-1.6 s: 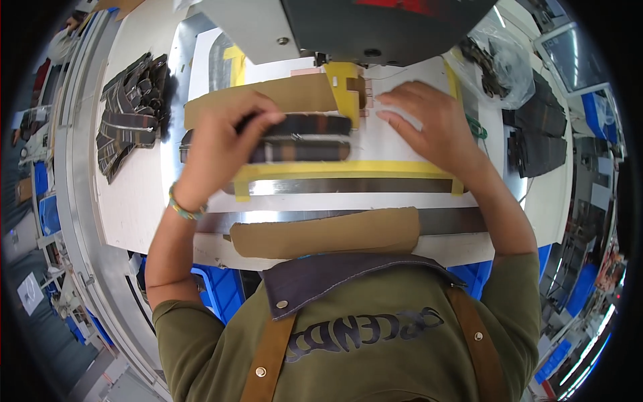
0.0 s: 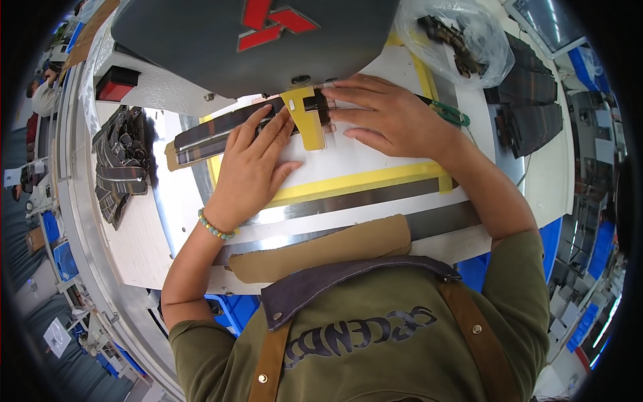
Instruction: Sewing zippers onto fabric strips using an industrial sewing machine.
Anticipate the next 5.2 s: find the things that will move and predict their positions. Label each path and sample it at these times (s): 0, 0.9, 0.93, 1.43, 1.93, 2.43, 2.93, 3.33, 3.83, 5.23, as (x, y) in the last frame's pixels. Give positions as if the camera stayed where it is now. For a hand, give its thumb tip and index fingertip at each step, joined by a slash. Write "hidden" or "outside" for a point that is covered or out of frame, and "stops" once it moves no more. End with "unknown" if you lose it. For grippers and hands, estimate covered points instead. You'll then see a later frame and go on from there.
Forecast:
plaid zipper strip: (244, 125) (243, 126) (243, 127) (242, 127) (241, 127) (241, 128) (242, 126) (240, 127) (233, 134) (232, 131)
tan lining strip: (216, 117) (175, 158) (175, 158) (172, 158) (172, 158) (171, 159) (173, 157) (171, 158) (165, 168) (165, 166)
left hand: (293, 165)/(288, 122) (289, 163)/(284, 119) (289, 163)/(284, 119) (288, 163)/(283, 117) (289, 160)/(284, 114) (287, 163)/(282, 114) (283, 163)/(283, 116) (282, 160)/(282, 115) (304, 181)/(306, 133) (309, 156)/(312, 113)
right hand: (350, 137)/(339, 118) (353, 139)/(335, 119) (354, 138)/(334, 119) (352, 139)/(334, 117) (351, 136)/(335, 114) (351, 137)/(331, 114) (350, 140)/(336, 121) (448, 34)/(448, 32) (413, 98)/(414, 96) (346, 121)/(344, 119)

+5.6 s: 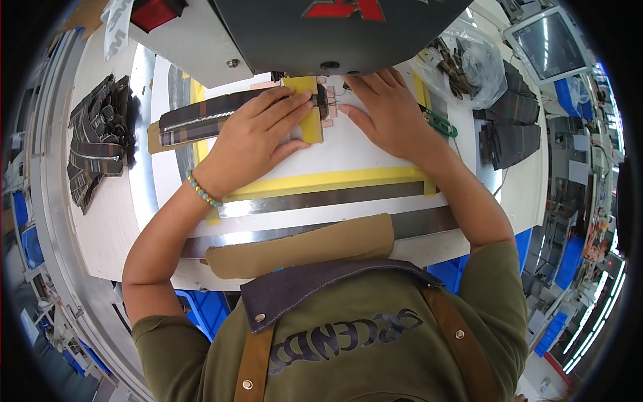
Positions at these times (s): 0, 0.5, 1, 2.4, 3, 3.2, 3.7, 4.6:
plaid zipper strip: (235, 112) (230, 97) (230, 93) (242, 103) (240, 107) (236, 109) stops
tan lining strip: (155, 139) (158, 118) (158, 116) (169, 142) (169, 143) (166, 143) (160, 142) (156, 139)
dark plaid fabric strip: hidden hidden hidden (498, 144) (498, 142) (496, 141) (495, 150) (398, 101)
yellow-taped sewing template: (314, 128) (319, 106) (318, 103) (319, 123) stops
left hand: (297, 146)/(308, 104) (298, 125)/(310, 83) (304, 121)/(316, 83) (291, 131)/(306, 100) (290, 129)/(307, 102) (289, 130)/(306, 102) (303, 131)/(316, 101) (316, 144)/(320, 108)
right hand: (344, 109)/(347, 73) (350, 90)/(349, 60) (350, 87)/(350, 57) (508, 136)/(506, 122) (504, 140)/(510, 130) (503, 132)/(508, 128) (492, 136)/(489, 128) (342, 78)/(342, 69)

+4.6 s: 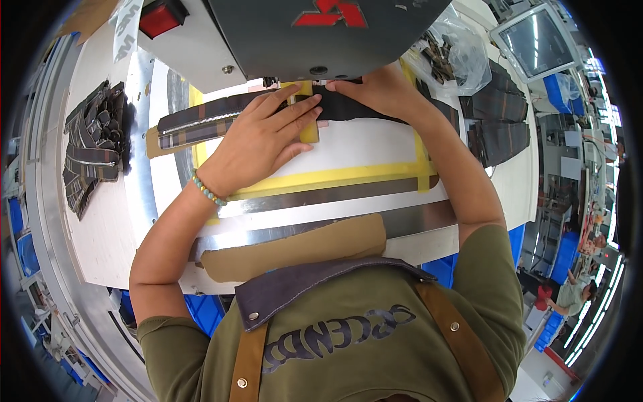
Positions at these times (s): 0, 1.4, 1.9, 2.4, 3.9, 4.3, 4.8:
plaid zipper strip: (230, 115) (227, 112) (226, 104) (215, 98) (230, 113) (235, 112) (236, 112)
tan lining strip: (154, 143) (154, 141) (153, 135) (154, 115) (158, 138) stops
dark plaid fabric strip: (387, 105) (408, 105) (406, 97) (409, 80) (409, 104) stops
yellow-taped sewing template: (310, 128) (309, 127) (308, 116) (305, 97) (313, 126) stops
left hand: (308, 148)/(312, 113) (287, 130)/(298, 103) (276, 122)/(294, 96) (273, 104)/(288, 81) (305, 89)/(292, 102) (309, 137)/(314, 107) (318, 126)/(320, 92)
right hand: (332, 83)/(332, 75) (351, 122)/(328, 117) (344, 115)/(327, 108) (343, 97)/(329, 87) (343, 122)/(325, 112) (347, 123)/(328, 112) (352, 122)/(325, 106)

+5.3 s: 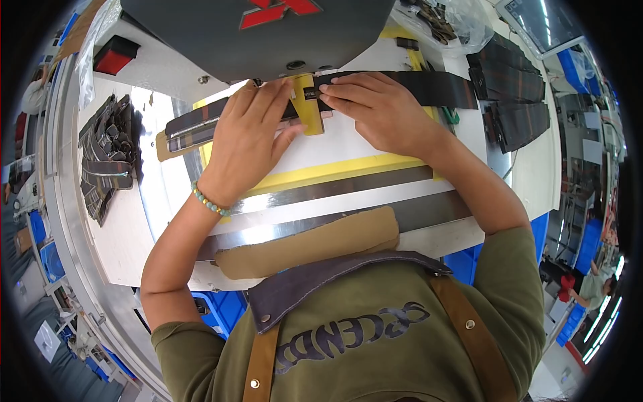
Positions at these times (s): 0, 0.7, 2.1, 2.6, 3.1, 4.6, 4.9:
plaid zipper strip: (215, 118) (220, 116) (209, 104) (211, 109) stops
tan lining strip: (162, 148) (161, 149) (158, 130) (157, 138) stops
dark plaid fabric strip: (408, 87) (409, 88) (407, 67) (405, 73) stops
yellow-taped sewing template: (313, 121) (312, 120) (305, 96) (304, 105) stops
left hand: (291, 128)/(283, 80) (301, 139)/(292, 86) (295, 112)/(282, 71) (290, 122)/(285, 74) (291, 119)/(286, 76) (281, 122)/(286, 76) (282, 124)/(287, 78)
right hand: (353, 113)/(328, 97) (350, 114)/(327, 98) (350, 87)/(327, 74) (351, 97)/(323, 80) stops

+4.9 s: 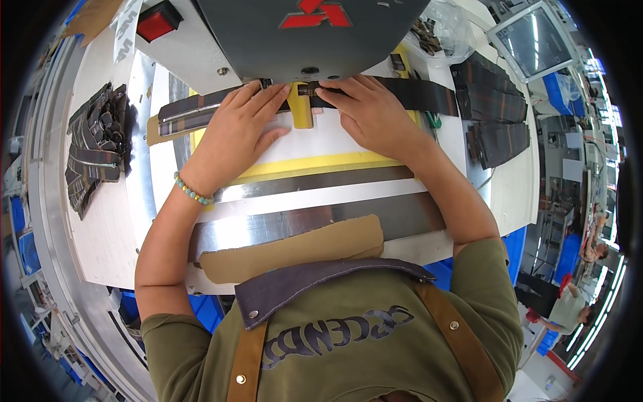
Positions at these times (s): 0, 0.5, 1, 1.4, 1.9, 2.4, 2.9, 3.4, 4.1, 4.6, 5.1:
plaid zipper strip: (213, 108) (212, 110) (213, 109) (212, 106) (206, 103) (206, 106) (206, 108) (207, 112) (207, 109) (211, 123) (238, 164)
tan lining strip: (154, 132) (154, 132) (152, 131) (152, 130) (154, 126) (152, 129) (152, 131) (151, 135) (151, 132) (148, 154) (169, 154)
dark plaid fabric strip: (400, 91) (398, 93) (398, 91) (398, 90) (399, 88) (399, 90) (396, 92) (397, 95) (394, 91) (400, 112) (375, 229)
yellow-taped sewing template: (302, 116) (303, 117) (302, 115) (301, 114) (302, 110) (301, 111) (301, 116) (301, 120) (301, 115) (298, 133) (301, 129)
left hand: (277, 130)/(288, 86) (279, 132)/(288, 87) (278, 130)/(288, 86) (277, 127)/(282, 83) (265, 115)/(271, 85) (264, 118)/(268, 86) (271, 119)/(272, 90) (273, 122)/(273, 93) (273, 119)/(273, 89) (273, 139)/(267, 116) (286, 193)/(312, 173)
right hand: (344, 112)/(325, 94) (344, 112)/(327, 96) (344, 110)/(326, 93) (343, 109)/(326, 91) (343, 109)/(326, 89) (341, 110)/(324, 91) (342, 111)/(326, 93) (342, 113)/(325, 96) (339, 113)/(325, 90) (329, 119)/(325, 112) (397, 135)/(402, 114)

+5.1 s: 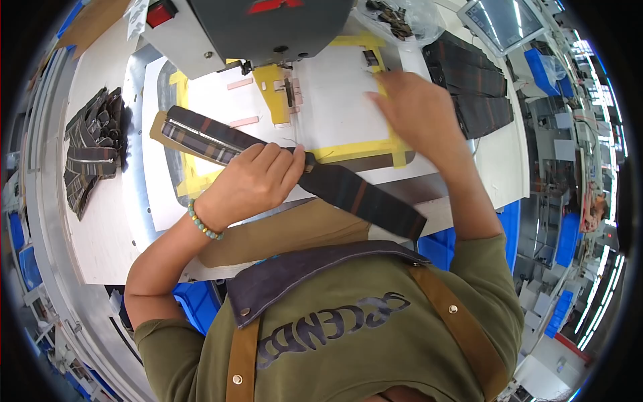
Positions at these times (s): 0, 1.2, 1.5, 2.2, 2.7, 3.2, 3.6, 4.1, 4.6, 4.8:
plaid zipper strip: (229, 144) (224, 125) (206, 118) (211, 237) (230, 185) (235, 157) (234, 110) stops
tan lining strip: (166, 136) (184, 135) (175, 122) (356, 231) (341, 194) (279, 154) (252, 95) (252, 90) (244, 89) (241, 90)
dark plaid fabric strip: (362, 199) (341, 192) (326, 185) (139, 282) (47, 194) (153, 163) (157, 130) (157, 131) (151, 137) (149, 139)
green thread snips: hidden (323, 113) (364, 111) (437, 115) stops
left hand: (275, 170)/(298, 148) (268, 153)/(301, 125) (246, 151)/(272, 124) (69, 273)/(53, 225) (34, 171)/(43, 180) (244, 155)/(234, 136) (243, 97)/(240, 92) (243, 96)/(238, 95) (236, 117)/(234, 90) (232, 117)/(227, 89)
right hand: (377, 110)/(380, 92) (309, 123)/(306, 112) (352, 105)/(364, 100) (272, 235)/(254, 245) (286, 187)/(299, 181) (294, 156)/(295, 156) (308, 118)/(306, 73) (328, 90)/(323, 74) (309, 125)/(295, 107) (310, 126)/(297, 108)

